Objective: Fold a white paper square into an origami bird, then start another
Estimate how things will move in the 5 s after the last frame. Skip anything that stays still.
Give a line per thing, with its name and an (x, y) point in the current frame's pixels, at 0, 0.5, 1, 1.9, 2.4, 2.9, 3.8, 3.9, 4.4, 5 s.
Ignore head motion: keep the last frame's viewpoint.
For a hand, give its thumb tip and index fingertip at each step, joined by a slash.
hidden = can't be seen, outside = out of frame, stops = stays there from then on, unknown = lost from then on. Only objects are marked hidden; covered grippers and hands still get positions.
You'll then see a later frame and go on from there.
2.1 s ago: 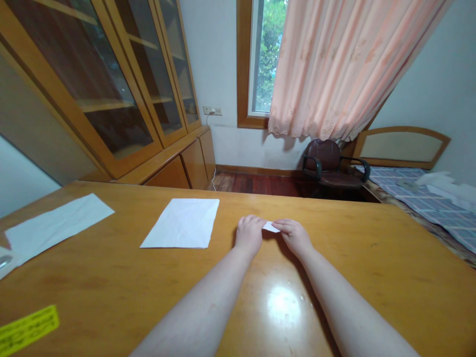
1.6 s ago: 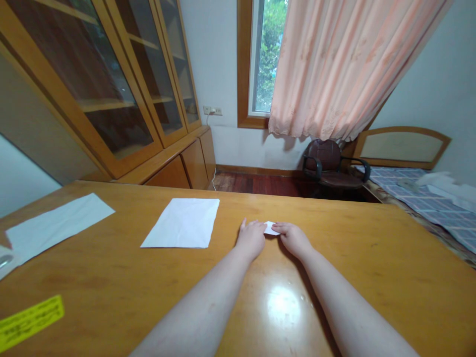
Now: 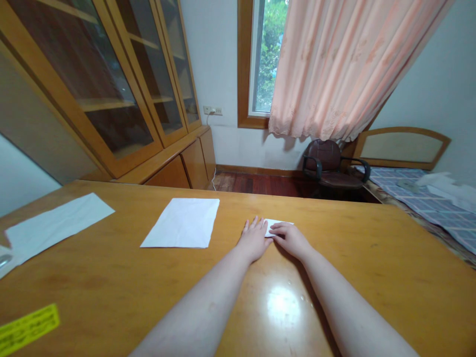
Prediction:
left hand: (272, 240)/(268, 222) (270, 234)/(270, 233) (269, 232)/(268, 235) (267, 232)/(269, 232) (267, 233)/(272, 233) (275, 244)/(278, 231) (275, 245)/(274, 227) (276, 246)/(273, 227) (275, 243)/(262, 222) (272, 239)/(264, 218)
right hand: (273, 236)/(268, 233) (272, 233)/(268, 233) (272, 232)/(270, 234) (274, 231)/(276, 235) (276, 232)/(277, 230) (278, 229)/(277, 227) stops

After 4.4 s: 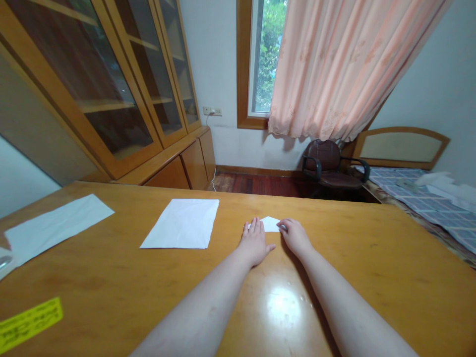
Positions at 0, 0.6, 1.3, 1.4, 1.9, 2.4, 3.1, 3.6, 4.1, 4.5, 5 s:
left hand: (275, 244)/(262, 222) (272, 239)/(264, 218) (272, 239)/(271, 223) (272, 240)/(270, 223) (271, 237)/(271, 223) stops
right hand: (281, 229)/(277, 227) (281, 228)/(278, 226) (281, 228)/(278, 226) (281, 228)/(278, 226) (281, 228)/(279, 226) (278, 229)/(279, 226) (275, 228)/(275, 232) (271, 236)/(269, 238) (274, 230)/(273, 228) (272, 235)/(270, 226) (273, 233)/(270, 230)

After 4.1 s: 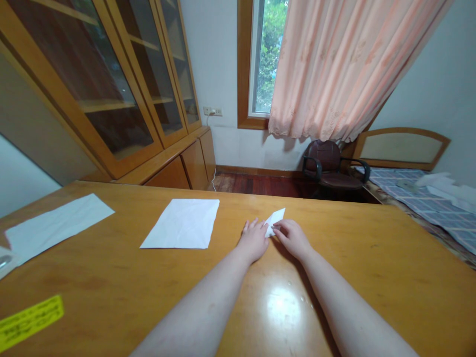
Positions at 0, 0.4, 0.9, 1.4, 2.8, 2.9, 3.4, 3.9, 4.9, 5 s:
left hand: (267, 239)/(270, 225) (268, 238)/(269, 224) (269, 237)/(268, 224) (266, 231)/(268, 226) (263, 235)/(271, 228) (264, 237)/(271, 227) (275, 247)/(273, 226) stops
right hand: (275, 231)/(273, 229) (272, 235)/(270, 226) (273, 233)/(270, 230) (270, 237)/(268, 233) (276, 233)/(275, 229) (277, 232)/(274, 226) (277, 230)/(277, 222) (281, 228)/(281, 221) stops

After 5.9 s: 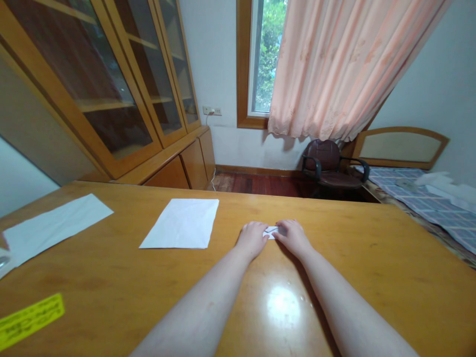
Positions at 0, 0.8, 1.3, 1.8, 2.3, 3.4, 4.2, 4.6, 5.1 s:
left hand: (268, 236)/(269, 229) (267, 235)/(269, 233) (268, 232)/(269, 229) (264, 225)/(262, 218) (267, 225)/(265, 222) (270, 227)/(270, 221) (273, 228)/(273, 223) (273, 229)/(271, 221) (275, 235)/(272, 220)
right hand: (274, 234)/(276, 228) (277, 232)/(278, 229) (279, 224)/(283, 222) (280, 222)/(284, 212) (275, 227)/(274, 227) (275, 227)/(275, 230) (280, 222)/(280, 217) stops

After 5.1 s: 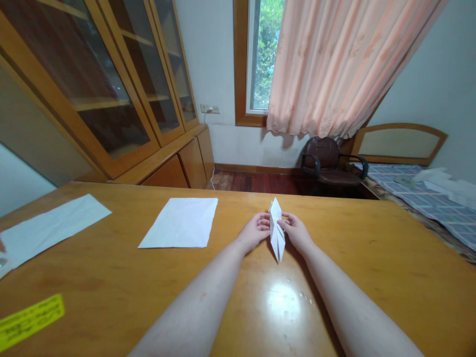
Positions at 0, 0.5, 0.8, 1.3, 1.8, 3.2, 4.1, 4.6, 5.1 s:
left hand: (274, 233)/(271, 218) (273, 231)/(267, 209) (272, 229)/(270, 213) (272, 227)/(269, 213) (272, 227)/(270, 222) (271, 227)/(271, 222) (267, 223)/(269, 225) (272, 226)/(269, 222) (269, 226)/(265, 224)
right hand: (278, 221)/(278, 215) (277, 222)/(277, 217) (276, 222)/(277, 218) (276, 224)/(273, 217) (275, 225)/(273, 221) (275, 226)/(272, 224) (277, 227)/(273, 225) (274, 225)/(274, 224) (274, 224)/(279, 222)

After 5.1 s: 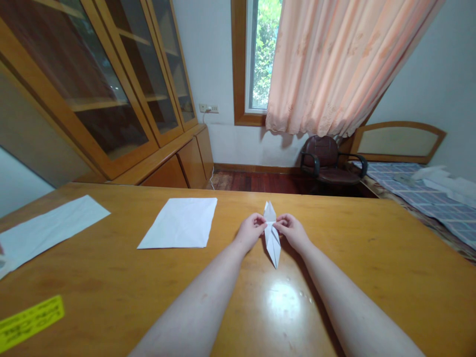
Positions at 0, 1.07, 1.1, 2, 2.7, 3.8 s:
folded white paper origami bird: (271, 233) (268, 236) (268, 235) (269, 226) (267, 225) (265, 223)
right hand: (274, 224)/(279, 221) (267, 234)/(267, 224) (268, 233)/(268, 223) (272, 228)/(266, 225) (267, 231)/(261, 224) (267, 228)/(262, 224)

